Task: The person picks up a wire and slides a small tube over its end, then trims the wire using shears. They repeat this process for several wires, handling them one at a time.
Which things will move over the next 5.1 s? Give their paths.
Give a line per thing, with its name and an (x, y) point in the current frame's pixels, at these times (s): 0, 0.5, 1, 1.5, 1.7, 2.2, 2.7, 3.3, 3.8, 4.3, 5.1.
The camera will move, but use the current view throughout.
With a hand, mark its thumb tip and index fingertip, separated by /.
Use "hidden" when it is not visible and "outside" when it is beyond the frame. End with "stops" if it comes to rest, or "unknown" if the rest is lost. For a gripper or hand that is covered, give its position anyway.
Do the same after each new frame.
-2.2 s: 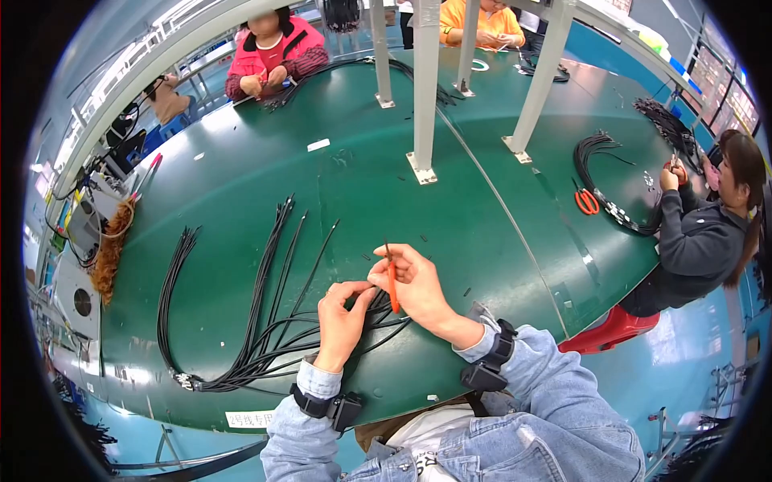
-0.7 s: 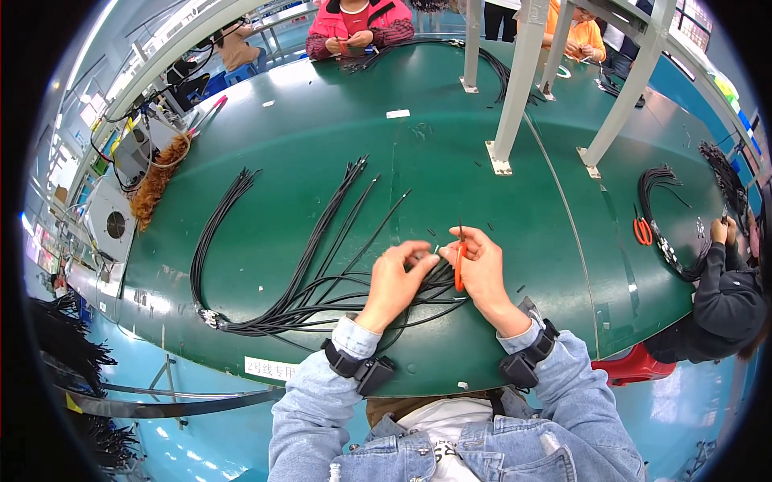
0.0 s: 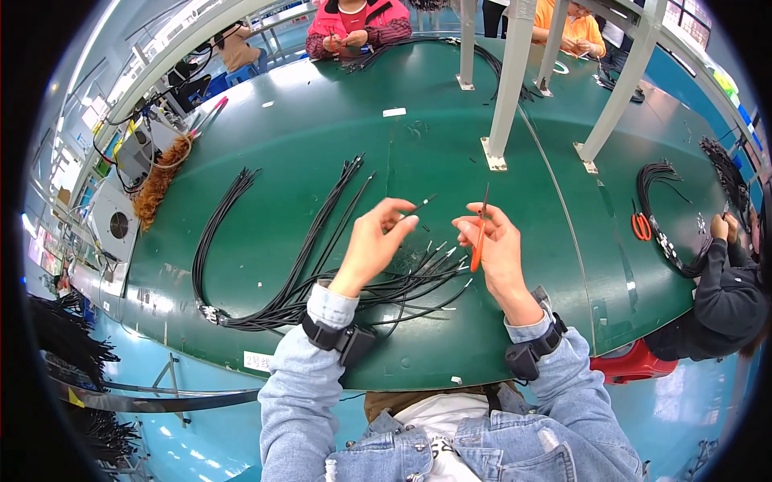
orange-handled shears: (479, 239) (470, 250) (505, 234) (489, 234) (484, 240) (450, 278) (450, 281) (449, 279) (453, 277) (446, 270) (454, 261)
thin black cable: (402, 216) (429, 257) (395, 250) (413, 264) (411, 263) (404, 260) (404, 261) (403, 261) (410, 255) (402, 246) (423, 259)
left hand: (410, 218)/(411, 218) (431, 250)/(431, 252) (397, 249)/(398, 251) (425, 266)/(417, 260) (425, 264)/(417, 257) (416, 261)/(412, 260) (415, 260)/(412, 260) (419, 263)/(415, 264) (417, 260)/(414, 255) (406, 250)/(410, 245) (426, 264)/(428, 259)
right hand: (463, 226)/(469, 209) (450, 239)/(458, 218) (495, 218)/(503, 206) (483, 216)/(469, 218) (481, 222)/(461, 228) (445, 268)/(427, 285) (442, 270)/(425, 290) (440, 264)/(425, 285) (446, 271)/(433, 280) (434, 267)/(433, 244) (434, 256)/(440, 231)

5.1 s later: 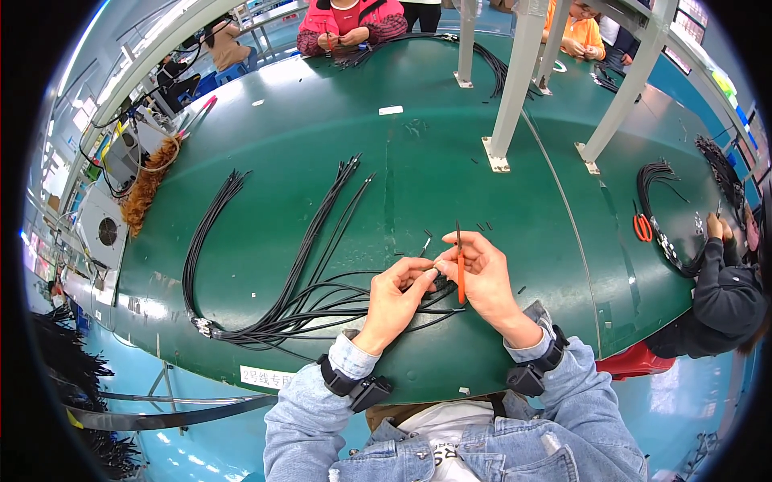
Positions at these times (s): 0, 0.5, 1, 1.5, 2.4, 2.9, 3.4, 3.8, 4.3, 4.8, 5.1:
left hand: (431, 273)/(433, 267) (431, 275)/(434, 276) (428, 274)/(430, 273) (427, 276)/(428, 276) (425, 274)/(426, 263) (426, 270)/(424, 266) (420, 268)/(419, 268) (420, 267)/(419, 268) (417, 265)/(415, 266) (421, 268)/(421, 268) (414, 264)/(415, 270)

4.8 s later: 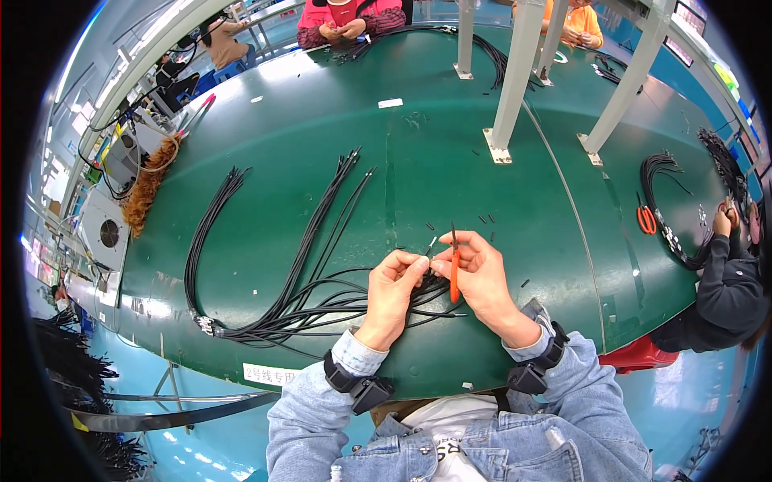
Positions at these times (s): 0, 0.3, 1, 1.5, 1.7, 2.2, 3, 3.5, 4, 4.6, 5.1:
orange-handled shears: (455, 268) (464, 260) (450, 265) (454, 264) (456, 263) (451, 285) (447, 285) (447, 285) (447, 285) (451, 279) (443, 286)
thin black cable: (425, 264) (418, 261) (425, 264) (431, 271) (429, 265) (401, 251) (416, 260) (416, 260) (414, 258) (412, 254) (416, 260)
left hand: (423, 261)/(423, 261) (417, 257)/(417, 263) (420, 261)/(422, 267) (430, 277)/(430, 269) (424, 270)/(424, 263) (406, 256)/(405, 249) (418, 265)/(419, 260) (418, 265)/(419, 261) unknown

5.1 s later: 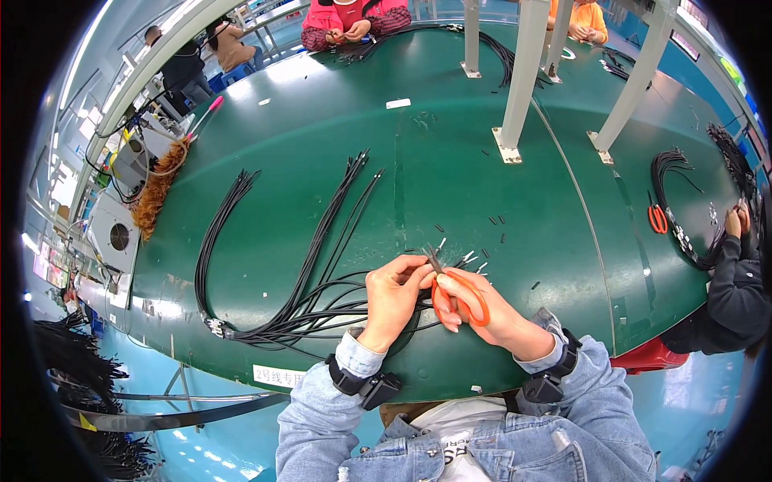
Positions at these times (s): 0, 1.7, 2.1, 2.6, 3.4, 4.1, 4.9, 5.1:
orange-handled shears: (452, 289) (454, 289) (453, 289) (480, 254) (478, 259) (468, 272) (470, 267) (483, 253)
thin black cable: (426, 263) (426, 264) (429, 262) (432, 259) (445, 272) (442, 273) (437, 267) (435, 262)
right hand: (445, 277)/(428, 291) (444, 276)/(436, 295) (441, 278)/(444, 299) (458, 255)/(463, 228) (455, 262)/(461, 232) (450, 266)/(458, 237) (451, 259)/(459, 231) (461, 249)/(469, 224)

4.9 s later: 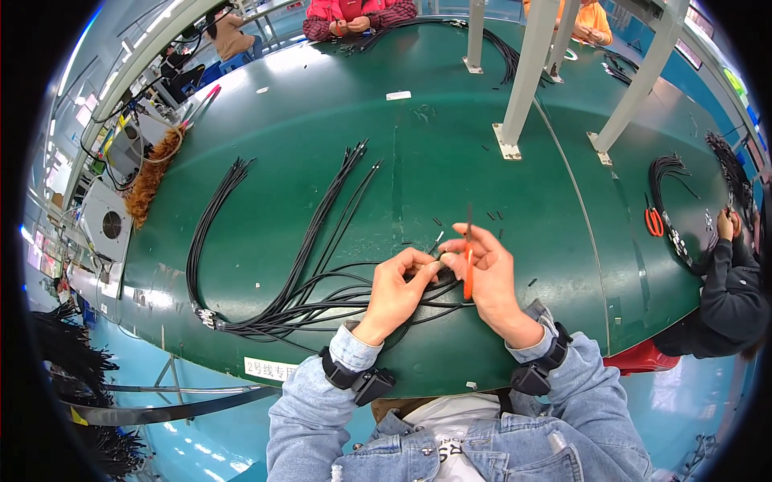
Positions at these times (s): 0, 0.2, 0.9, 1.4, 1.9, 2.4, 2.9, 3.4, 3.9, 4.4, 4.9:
orange-handled shears: (468, 261) (481, 247) (498, 232) (508, 229) (494, 236) (478, 251) (464, 243) (512, 209) (462, 248) (460, 251) (455, 247)
thin black cable: (355, 204) (355, 204) (355, 204) (362, 185) (367, 178) (439, 248) (433, 250) (428, 253) (428, 248) stops
left hand: (436, 266)/(435, 268) (431, 264)/(425, 266) (406, 235)/(397, 216) (369, 205)/(361, 198) (368, 197)/(362, 193) (440, 249)/(443, 246) (433, 252)/(436, 255) (431, 255)/(436, 258) (425, 251)/(429, 255) (431, 254)/(435, 261) (431, 251)/(435, 250)
right hand: (449, 253)/(457, 225) (460, 243)/(468, 218) (482, 221)/(488, 207) (497, 213)/(496, 201) (480, 223)/(479, 208) (459, 244)/(464, 215) (445, 238)/(449, 212) (486, 202)/(492, 186) (449, 235)/(455, 213) (442, 243)/(446, 222) (439, 244)/(442, 221)

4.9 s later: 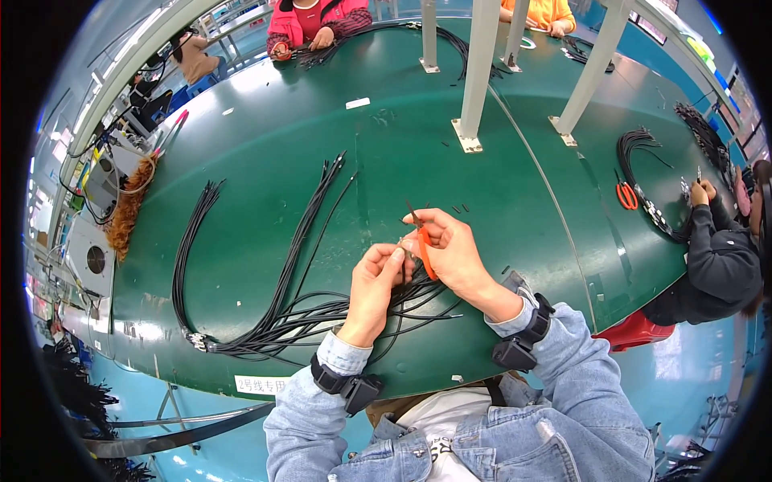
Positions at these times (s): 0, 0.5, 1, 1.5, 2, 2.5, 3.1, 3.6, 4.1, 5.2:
orange-handled shears: (423, 245) (422, 252) (426, 249) (426, 250) (423, 252) (427, 249) (426, 252) (431, 245) (446, 226) (444, 224)
left hand: (400, 251)/(404, 250) (398, 248)/(399, 246) (394, 249)/(396, 250) (393, 250)/(397, 253) (392, 249)/(395, 250) (384, 246)/(390, 249) (391, 249)/(397, 249) (382, 247)/(389, 246) (398, 254)/(406, 256) (395, 255)/(400, 253)
right hand: (407, 244)/(408, 221) (405, 252)/(405, 230) (408, 247)/(412, 225) (408, 248)/(412, 226) (406, 251)/(410, 230) (410, 246)/(414, 225) (407, 249)/(412, 228) (413, 244)/(417, 221) (426, 227)/(432, 206) (429, 219)/(428, 204)

